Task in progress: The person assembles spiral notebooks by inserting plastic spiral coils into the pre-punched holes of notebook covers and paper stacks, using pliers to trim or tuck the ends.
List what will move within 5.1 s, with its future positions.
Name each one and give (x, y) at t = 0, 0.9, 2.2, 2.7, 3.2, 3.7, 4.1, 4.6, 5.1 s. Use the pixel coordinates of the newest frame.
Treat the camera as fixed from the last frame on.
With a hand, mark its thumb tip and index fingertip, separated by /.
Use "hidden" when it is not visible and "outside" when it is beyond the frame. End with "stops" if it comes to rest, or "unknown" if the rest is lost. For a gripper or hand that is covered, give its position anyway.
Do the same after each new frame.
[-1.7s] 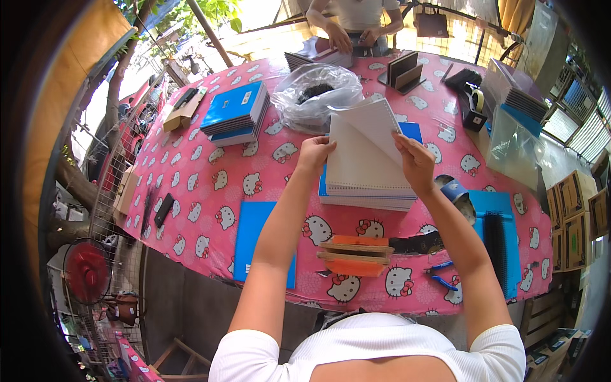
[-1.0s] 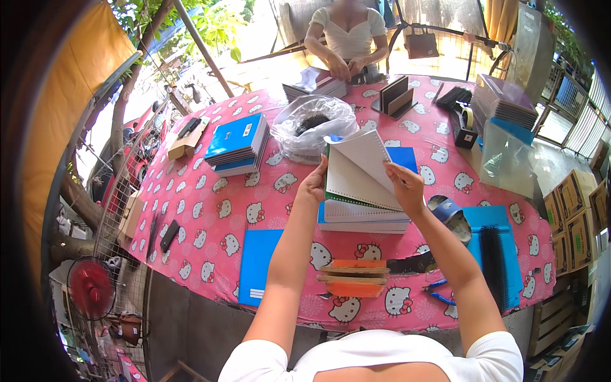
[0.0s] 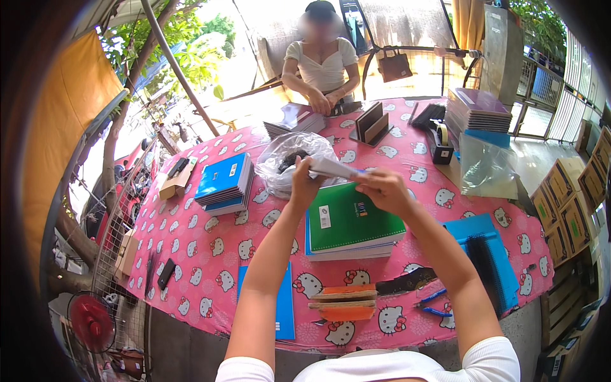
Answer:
dark blue notebook: (334, 170) (344, 190) (334, 297) stops
left hand: (333, 178)/(321, 167) (315, 200)/(300, 190) (371, 299)/(371, 286) (375, 290)/(373, 282) (375, 292)/(374, 287) (381, 292)/(374, 289) (382, 292)/(375, 287) (387, 297)/(386, 290) (387, 297)/(386, 278)
right hand: (362, 189)/(355, 178) (384, 200)/(388, 176) (453, 262)/(459, 257) (484, 245)/(489, 240) (411, 289)/(415, 282) (399, 284)/(396, 276) (402, 288)/(397, 281) (402, 290)/(397, 282) (392, 325)/(401, 273)

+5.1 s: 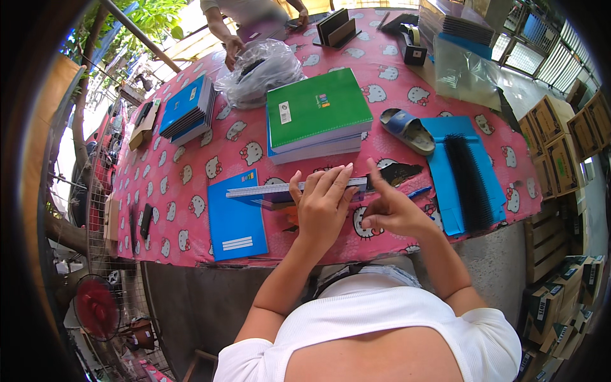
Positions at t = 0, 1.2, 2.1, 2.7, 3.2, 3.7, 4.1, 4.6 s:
dark blue notebook: (294, 192) (293, 195) (291, 196) (290, 197) (288, 201) (289, 207) (293, 206) (302, 203)
black spiral coil: (401, 186) (395, 182) (394, 183) (396, 189) (392, 196) (385, 221) (392, 217) (408, 194)
left hand: (354, 189)/(349, 166) (343, 191)/(338, 181) (345, 194)/(344, 185) (343, 195)/(346, 188) (337, 196)/(330, 188) (336, 217)/(333, 209) (336, 215)/(330, 203) (341, 203)/(332, 195)
right hand: (364, 224)/(369, 164) (367, 195)/(365, 174) (358, 188)/(368, 182) (356, 185)/(362, 184) (350, 200)/(358, 189) (346, 220)/(357, 211) (349, 217)/(355, 207) (404, 169)/(409, 163)

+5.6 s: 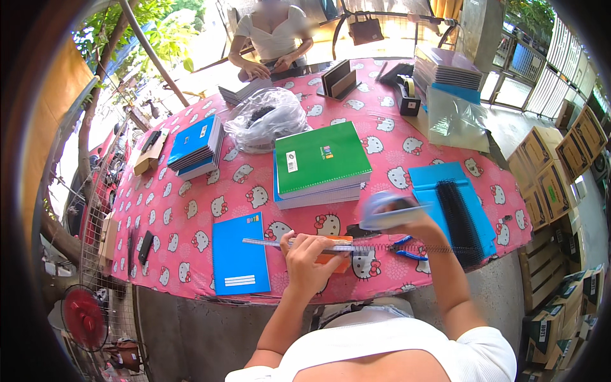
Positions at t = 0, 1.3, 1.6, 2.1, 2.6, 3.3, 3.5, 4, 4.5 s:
dark blue notebook: (310, 248) (323, 242) (325, 241) (325, 243) (328, 238) (293, 241) (291, 242) (290, 242) (176, 258)
blue slide sandal: (391, 212) (349, 204) (307, 211) (292, 204) (417, 181) (401, 194) stops
blue-handled pliers: (407, 248) (407, 248) (407, 248) (407, 248) (407, 248) (390, 249) (353, 284) (344, 292) (406, 251)
black spiral coil: (411, 249) (359, 237) (348, 237) (331, 237) (329, 228) (337, 239) (335, 242) (334, 244) (184, 255)
left hand: (344, 252)/(332, 248) (300, 242)/(281, 234) (293, 238)/(269, 227) (265, 241)/(252, 226) (267, 228)/(256, 223) (329, 274)/(320, 271) (333, 276)/(326, 271) (320, 274)/(317, 273) (106, 249)/(106, 249)
right hand: (383, 224)/(379, 206) (337, 227)/(323, 207) (328, 221)/(315, 206) (304, 221)/(289, 208) (410, 197)/(424, 191) (394, 261)/(394, 244) (364, 291)/(362, 269) (358, 287)/(348, 286) (374, 217)/(376, 203)

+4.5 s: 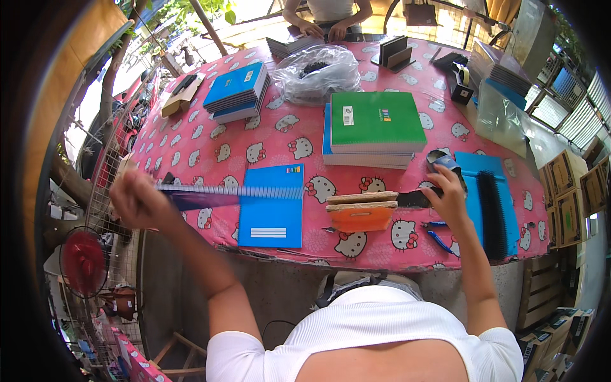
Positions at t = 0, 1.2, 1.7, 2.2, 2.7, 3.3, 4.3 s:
dark blue notebook: (210, 196) (277, 204) stops
green notebook: (377, 118) (371, 166) (369, 195) (366, 188) (345, 190) (358, 192) (354, 193)
black spiral coil: (224, 191) (306, 209) stops
left hand: (132, 172)/(131, 172) (323, 181)/(322, 177) (315, 201)/(306, 187) (317, 199)/(302, 179) (380, 194)/(335, 154) (417, 195)/(419, 183) (410, 199)/(407, 188)
right hand: (425, 189)/(429, 176) (397, 183)/(424, 155) (404, 205)/(405, 196) (401, 198)/(403, 188) (398, 215)/(396, 205) (488, 185)/(494, 181) (436, 198)/(434, 189)

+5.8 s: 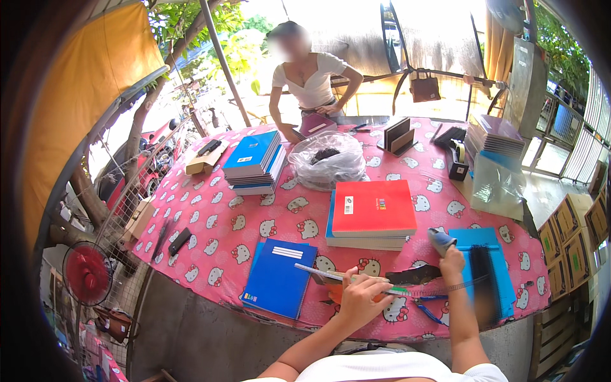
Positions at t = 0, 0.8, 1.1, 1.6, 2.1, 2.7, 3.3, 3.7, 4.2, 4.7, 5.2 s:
green notebook: (351, 283) (349, 277) (359, 281) (364, 284) (359, 280) (356, 280) (356, 275) (344, 271) (345, 279) (327, 266) (332, 277)
blue slide sandal: (440, 242) (404, 270) (419, 255) (385, 255) (350, 252) (355, 246) (453, 201) (435, 237) stops
blue-handled pliers: (429, 306) (429, 306) (429, 306) (429, 306) (429, 306) (429, 306) (429, 306) (429, 306) (429, 306) (425, 306) (373, 330)
black spiral coil: (439, 289) (420, 294) (395, 284) (367, 277) (355, 272) (351, 273) (356, 269) (340, 263) (339, 269) (360, 283) (364, 290)
left hand: (391, 295)/(389, 285) (386, 292)/(380, 279) (370, 284)/(360, 273) (349, 276)/(337, 265) (333, 270)/(320, 256) (318, 264)/(310, 250) (317, 263)/(313, 246) (310, 265)/(305, 252) (314, 260)/(311, 253) (342, 319)/(344, 311) (357, 317)/(354, 310)
right hand: (439, 259)/(451, 247) (411, 286)/(408, 267) (403, 278)/(399, 261) (381, 265)/(374, 248) (364, 267)/(348, 246) (353, 259)/(342, 243) (446, 219)/(457, 211) (336, 282)/(346, 251) (379, 281)/(395, 259) (419, 312)/(435, 295) (368, 340)/(378, 319)

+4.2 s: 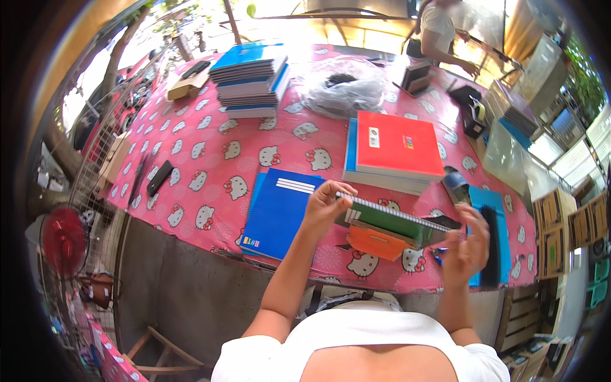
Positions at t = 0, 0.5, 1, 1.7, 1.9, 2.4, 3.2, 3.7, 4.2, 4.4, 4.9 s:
green notebook: (391, 223) (380, 207) (376, 219) (322, 173) (272, 203) (281, 208) stops
blue-handled pliers: (439, 255) (442, 259) (419, 284) (443, 254) (440, 260) stops
black spiral coil: (396, 212) (427, 232) (420, 239) (282, 143) (240, 204) (248, 206) (248, 206) (250, 201) stops
left hand: (353, 196)/(348, 188) (389, 272)/(396, 264) (396, 268)/(398, 261) (251, 204)/(243, 213) (235, 231)/(231, 237) (259, 250)/(239, 220) (253, 250)/(244, 238) (251, 243)/(242, 222) (255, 248)/(234, 217) (274, 247)/(256, 206) (379, 233)/(394, 219)
right hand: (438, 230)/(460, 208) (434, 265)/(451, 249) (408, 295)/(421, 271) (437, 255)/(448, 245) (415, 212)/(426, 195) (335, 192)/(305, 162) (329, 181)/(302, 165) (326, 178)/(309, 163) (331, 177)/(311, 163) (363, 165)/(351, 155) (368, 166)/(359, 156)

